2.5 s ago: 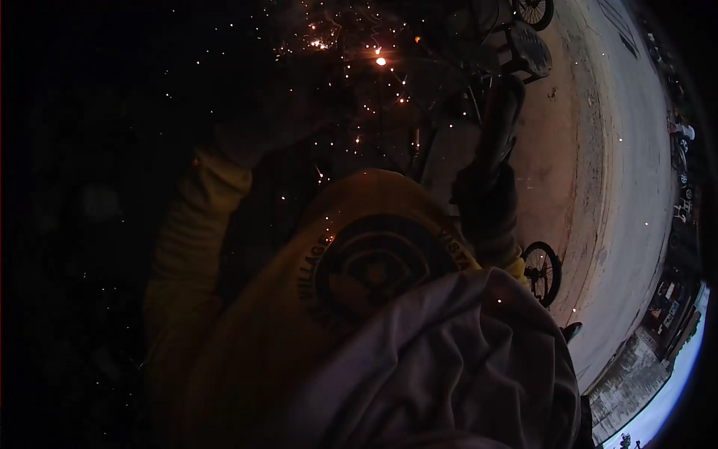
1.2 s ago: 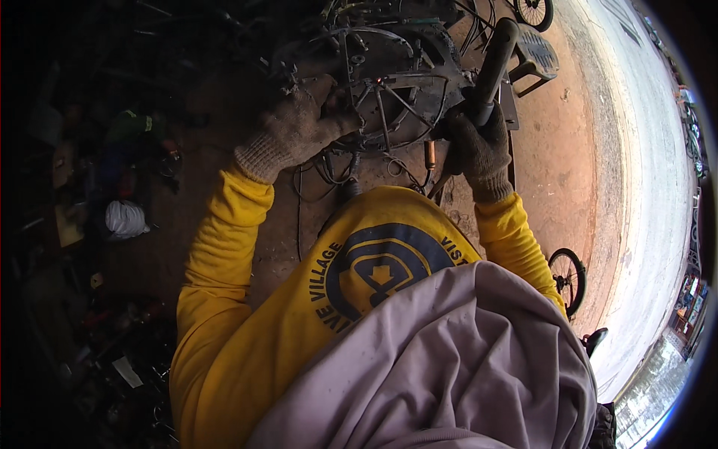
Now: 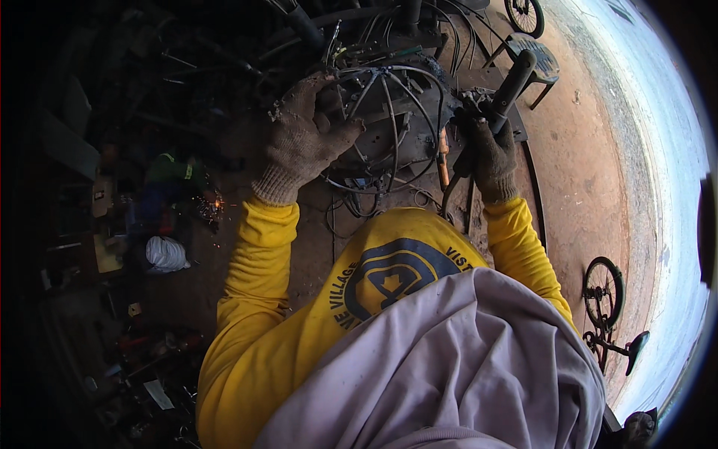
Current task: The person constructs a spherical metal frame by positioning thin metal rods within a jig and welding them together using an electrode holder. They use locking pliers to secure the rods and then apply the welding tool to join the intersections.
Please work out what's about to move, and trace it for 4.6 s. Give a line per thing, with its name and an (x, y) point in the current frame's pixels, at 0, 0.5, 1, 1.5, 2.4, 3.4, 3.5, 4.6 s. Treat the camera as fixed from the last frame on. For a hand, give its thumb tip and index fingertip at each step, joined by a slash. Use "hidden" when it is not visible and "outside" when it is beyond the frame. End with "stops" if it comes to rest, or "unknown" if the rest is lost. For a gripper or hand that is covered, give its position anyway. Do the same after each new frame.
dome-shaped metal rod frame: (384, 121) (400, 130) (390, 122) (399, 115) (403, 113) (387, 97) (374, 89) (307, 92)
black electrode holder with cable: (501, 103) (486, 95) (479, 84) (491, 83) (497, 86) (500, 97) (502, 95) (517, 135)
left hand: (357, 127)/(332, 77) (374, 140)/(340, 74) (323, 112)/(326, 96) (329, 95)/(331, 84) (337, 85)/(338, 74) (364, 112)/(337, 79) (351, 103)/(327, 74) (296, 78)/(348, 65)
right hand: (479, 117)/(480, 106) (464, 113)/(465, 101) (458, 99)/(460, 92) (470, 98)/(470, 92) (482, 100)/(478, 96) (482, 116)/(470, 113) (483, 115)/(471, 110) (508, 135)/(499, 126)

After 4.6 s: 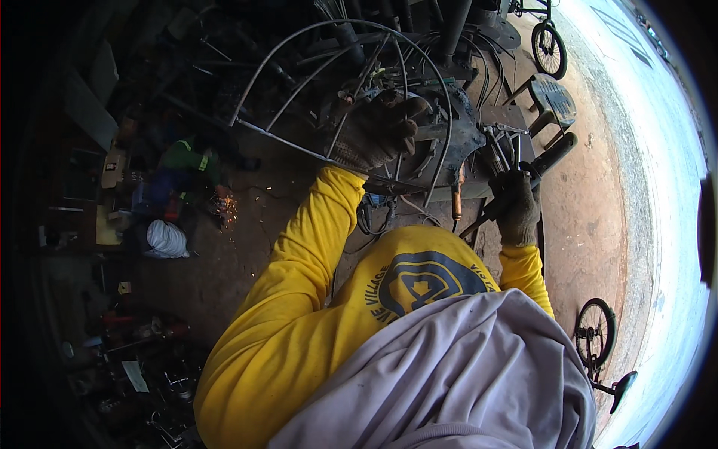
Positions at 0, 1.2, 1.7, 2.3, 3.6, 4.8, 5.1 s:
dome-shaped metal rod frame: (353, 107) (379, 94) (386, 90) (384, 100) (379, 107) (380, 130) (380, 134)
left hand: (344, 91)/(396, 89) (340, 90)/(341, 55) (387, 110)/(369, 82) (397, 127)/(371, 100) (390, 139)/(368, 108) (396, 152)/(357, 127) (397, 154)/(361, 135)
right hand: (525, 174)/(518, 164) (524, 171)/(520, 163) (523, 178)/(519, 173) (522, 181)/(516, 175) (517, 180)/(505, 176) (514, 183)/(509, 181) (512, 183)/(508, 181)

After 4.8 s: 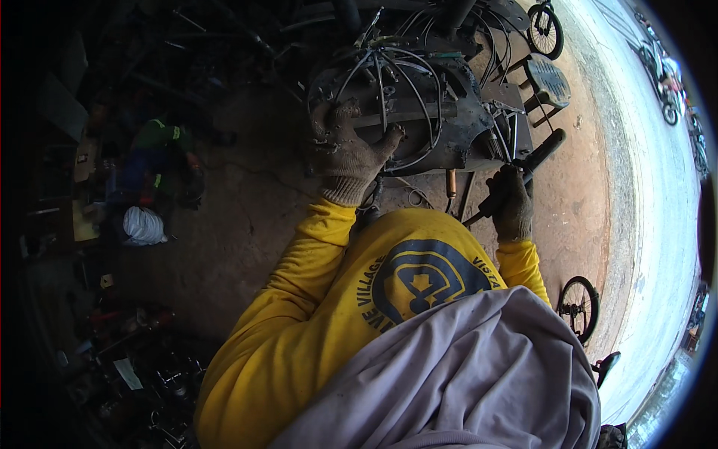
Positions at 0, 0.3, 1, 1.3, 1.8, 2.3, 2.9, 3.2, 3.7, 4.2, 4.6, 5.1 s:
black electrode holder with cable: (527, 166) (525, 164) (520, 155) (521, 157) (524, 160) (523, 163) (526, 165) (525, 165) (522, 157) (538, 109) outside outside
left hand: (396, 131)/(353, 103) (396, 133)/(355, 111) (396, 136)/(359, 114) (402, 142)/(372, 116) (401, 143)/(375, 122) (401, 146)/(378, 124) (395, 142)/(354, 109) (393, 138)/(352, 112) (393, 136)/(358, 109) (391, 140)/(358, 110) (381, 136)/(343, 109) (380, 147)/(347, 118)
right hand: (517, 169)/(511, 166) (515, 169)/(510, 166) (509, 166)/(506, 166) (509, 165)/(506, 165) (513, 166)/(506, 168) (513, 166)/(506, 166) (515, 168)/(506, 167) (513, 167)/(505, 167) (512, 161)/(507, 159) (526, 116)/(527, 113) outside outside

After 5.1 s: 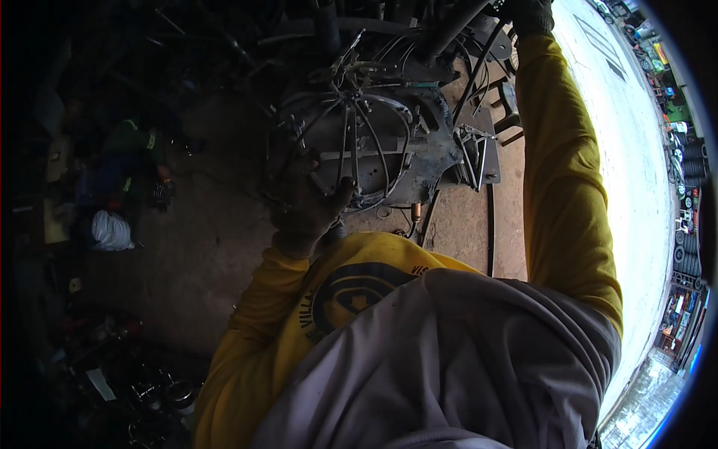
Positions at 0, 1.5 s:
black electrode holder with cable: (510, 7) (482, 5)
right hand: outside (449, 231)/(446, 232)

